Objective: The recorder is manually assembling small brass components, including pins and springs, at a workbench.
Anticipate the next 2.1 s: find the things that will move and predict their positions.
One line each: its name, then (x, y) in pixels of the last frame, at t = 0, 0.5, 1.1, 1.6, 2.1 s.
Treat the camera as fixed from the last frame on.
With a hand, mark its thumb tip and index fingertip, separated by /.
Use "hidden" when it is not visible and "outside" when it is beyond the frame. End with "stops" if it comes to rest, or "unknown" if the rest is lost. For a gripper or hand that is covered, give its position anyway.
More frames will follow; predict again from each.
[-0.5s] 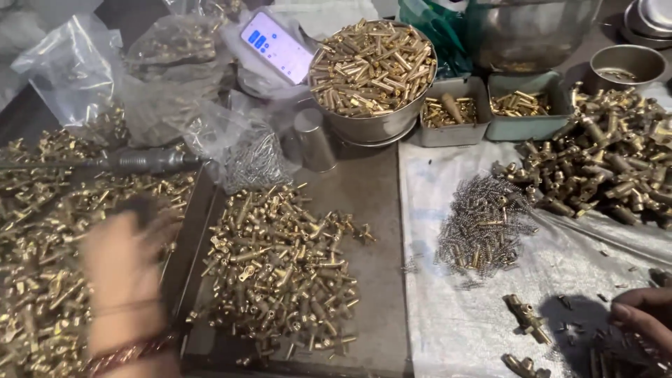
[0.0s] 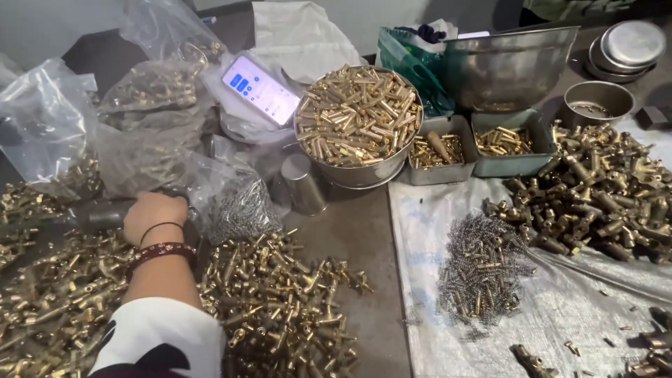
grey electric screwdriver: (110, 214) (96, 227) outside outside outside
brass valve fitting: (531, 362) (531, 362) (531, 362) (521, 346) (509, 328)
left hand: (178, 201)/(142, 202) (107, 251)/(98, 230) outside outside outside/(579, 364)

